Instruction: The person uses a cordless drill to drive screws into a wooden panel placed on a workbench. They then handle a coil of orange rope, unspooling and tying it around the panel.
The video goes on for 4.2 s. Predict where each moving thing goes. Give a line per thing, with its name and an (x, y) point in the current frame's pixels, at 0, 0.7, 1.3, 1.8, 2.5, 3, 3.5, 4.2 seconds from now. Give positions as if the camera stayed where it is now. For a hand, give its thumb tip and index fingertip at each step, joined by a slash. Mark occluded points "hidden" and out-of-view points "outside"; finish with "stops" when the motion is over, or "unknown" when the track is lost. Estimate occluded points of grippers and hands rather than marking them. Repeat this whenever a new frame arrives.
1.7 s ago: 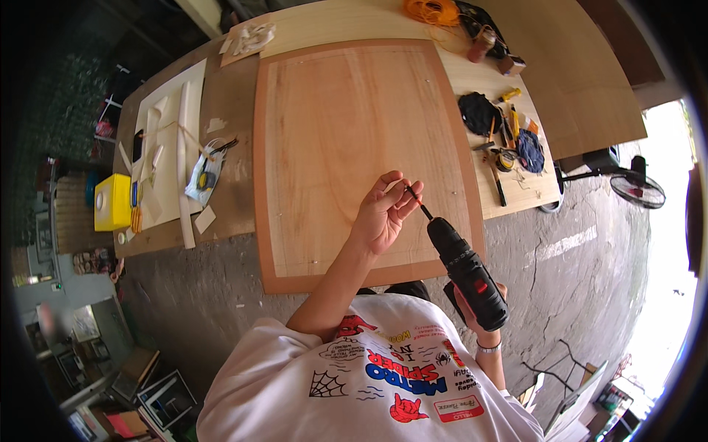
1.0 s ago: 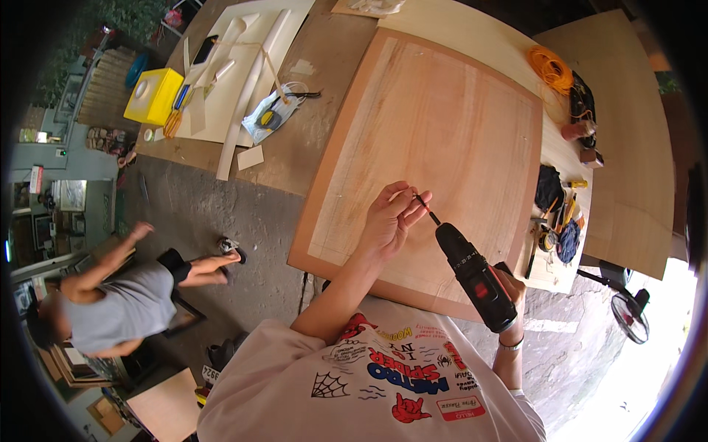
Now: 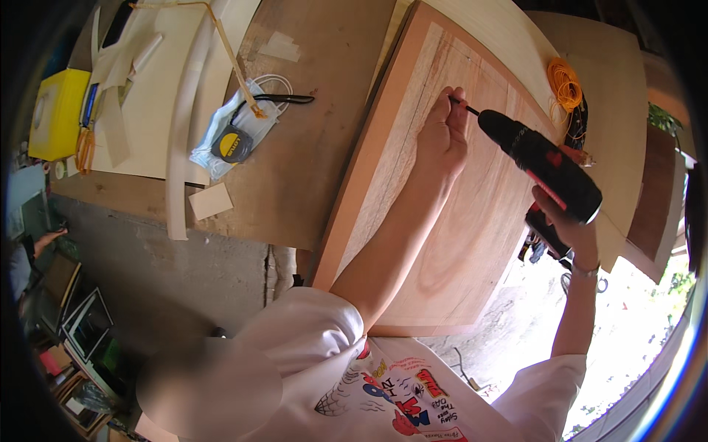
black and red cordless drill: (544, 168) (539, 110) (540, 109) (532, 91) (528, 80) (531, 83) (527, 81) (503, 209)
small metal screw: (452, 99) (445, 90) (451, 89) (427, 85) stops
left hand: (439, 93)/(446, 92) (433, 87)/(441, 82) (433, 86)/(441, 81) (443, 94)/(446, 98) (380, 144)/(355, 155) (373, 143)/(361, 153) (371, 143)/(359, 154) (350, 136)/(342, 139)
right hand: (531, 197)/(537, 185) (541, 139)/(541, 119) (543, 138)/(542, 117) (537, 113)/(538, 103) (530, 102)/(538, 90) (534, 105)/(542, 91) (535, 103)/(535, 77) (518, 220)/(523, 189)

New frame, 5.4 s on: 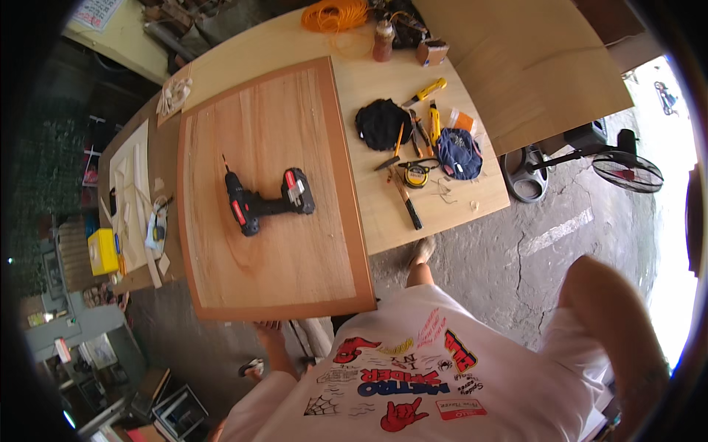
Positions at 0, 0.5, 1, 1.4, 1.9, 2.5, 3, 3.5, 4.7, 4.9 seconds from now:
left hand: (250, 319)/(263, 311) (383, 334)/(391, 337) (403, 297)/(404, 298) (446, 300)/(444, 303) (482, 294)/(479, 299) (462, 278)/(462, 280) (450, 106)/(459, 101) (476, 159)/(476, 162) (476, 252)/(470, 253) outside

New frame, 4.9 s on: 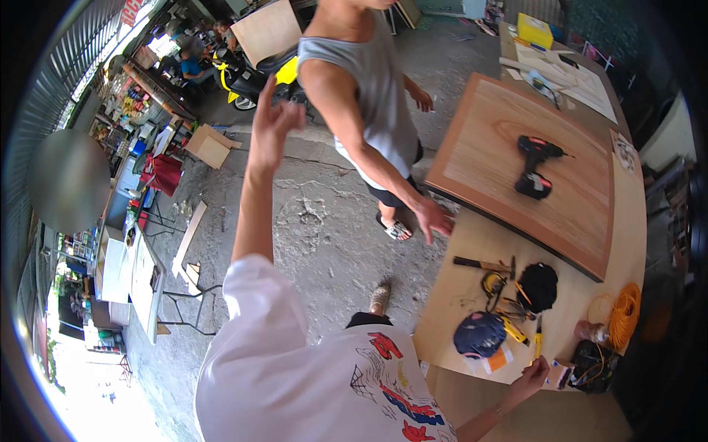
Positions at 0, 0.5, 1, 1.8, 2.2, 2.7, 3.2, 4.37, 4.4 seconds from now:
left hand: (299, 108)/(283, 84) (325, 176)/(326, 170) (443, 313)/(444, 307) (459, 324)/(457, 320) (467, 332)/(464, 328) (466, 334)/(463, 331) (470, 334)/(466, 331) (327, 269)/(326, 268) (327, 266)/(325, 265)
right hand: (538, 360)/(540, 357) (460, 293)/(466, 289) (446, 328)/(457, 329) (588, 363)/(590, 361) (610, 372)/(611, 372) (612, 361)/(612, 362) (608, 375)/(609, 373) (330, 277)/(337, 274) (330, 272)/(337, 270)

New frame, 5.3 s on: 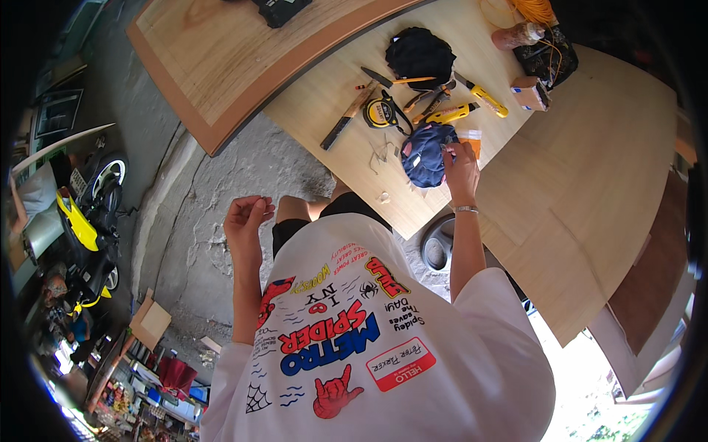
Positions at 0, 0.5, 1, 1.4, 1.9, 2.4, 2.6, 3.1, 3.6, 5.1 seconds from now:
black and red cordless drill: (277, 9) (277, 9) (277, 9) (277, 9) (277, 9) (277, 9) (277, 9) (277, 9) (277, 9) (254, 162)
left hand: (261, 201)/(260, 198) (277, 175)/(276, 173) (282, 167)/(283, 162) (297, 167)/(296, 162) (256, 171)/(258, 167) (187, 216)/(193, 211) (180, 215)/(185, 209) (187, 214)/(192, 204) (170, 191)/(171, 189) (174, 100)/(167, 100)
right hand: (448, 151)/(451, 148) (450, 149)/(452, 148) (445, 157)/(443, 151) (422, 143)/(415, 142) (268, 157)/(265, 152) (194, 200)/(194, 195) (188, 199)/(189, 194) (199, 200)/(200, 188) (205, 161)/(208, 158) (217, 193)/(210, 173)

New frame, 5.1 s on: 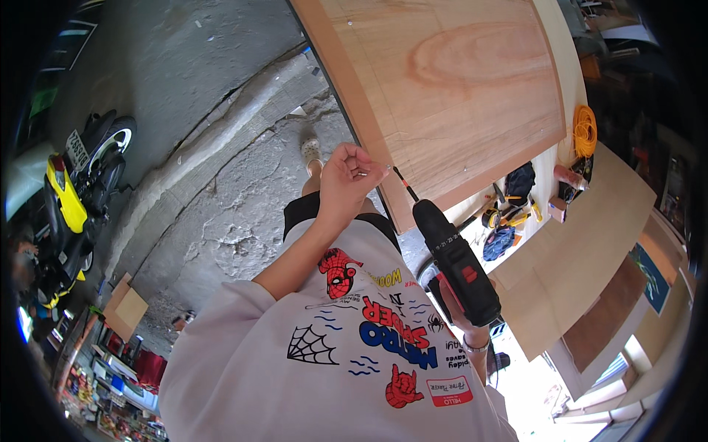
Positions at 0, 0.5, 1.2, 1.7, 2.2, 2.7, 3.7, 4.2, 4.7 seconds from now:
black and red cordless drill: (458, 263) (447, 269) (460, 246) (462, 238) (464, 217) (465, 213) (467, 205) (472, 184) (470, 170)
small screw with metal clip: (392, 168) (384, 168) (409, 167) (409, 162) (402, 157) stops
left hand: (384, 170)/(367, 160) (383, 172)/(366, 164) (405, 171)/(390, 168) (406, 169)/(392, 168) (391, 161)/(376, 152) (390, 158)/(366, 140) (401, 163)/(357, 137) (400, 160)/(351, 134) (386, 151)/(333, 125)
right hand: (443, 288)/(445, 274) (428, 292)/(439, 274) (456, 273)/(465, 243) (462, 266)/(470, 232) (466, 242)/(474, 220) (469, 234)/(478, 215) (475, 221)/(476, 195) (489, 196)/(485, 177) (491, 178)/(485, 161)

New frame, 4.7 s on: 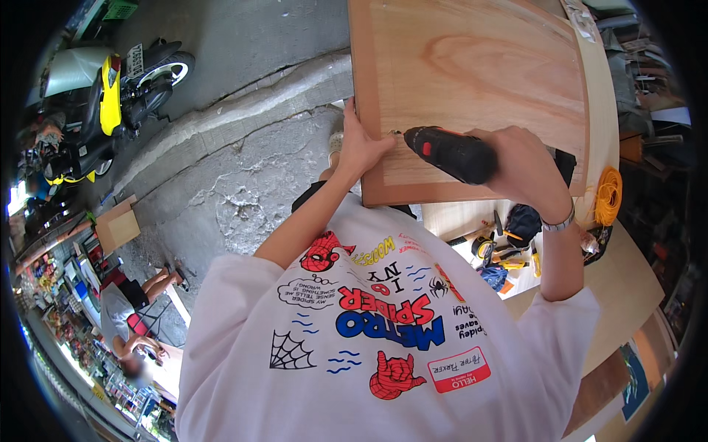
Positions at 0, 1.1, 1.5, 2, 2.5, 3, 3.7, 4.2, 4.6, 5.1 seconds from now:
black and red cordless drill: (456, 155) (491, 118) stops
left hand: (390, 136)/(349, 98) (353, 117)/(357, 112) (346, 113)/(351, 109) (349, 116)/(354, 111) (364, 122)/(355, 115) (388, 137)/(358, 120) (396, 139)/(359, 119) (396, 138)/(358, 118) (397, 139)/(360, 119) (404, 139)/(361, 124)
right hand: (477, 168)/(473, 149) (375, 139)/(372, 126) (378, 130)/(377, 124) (369, 127)/(354, 127) (390, 124)/(383, 113) (399, 139)/(404, 139) (400, 135)/(407, 139) (403, 133)/(408, 137) (402, 136)/(408, 138) (493, 136)/(496, 96)

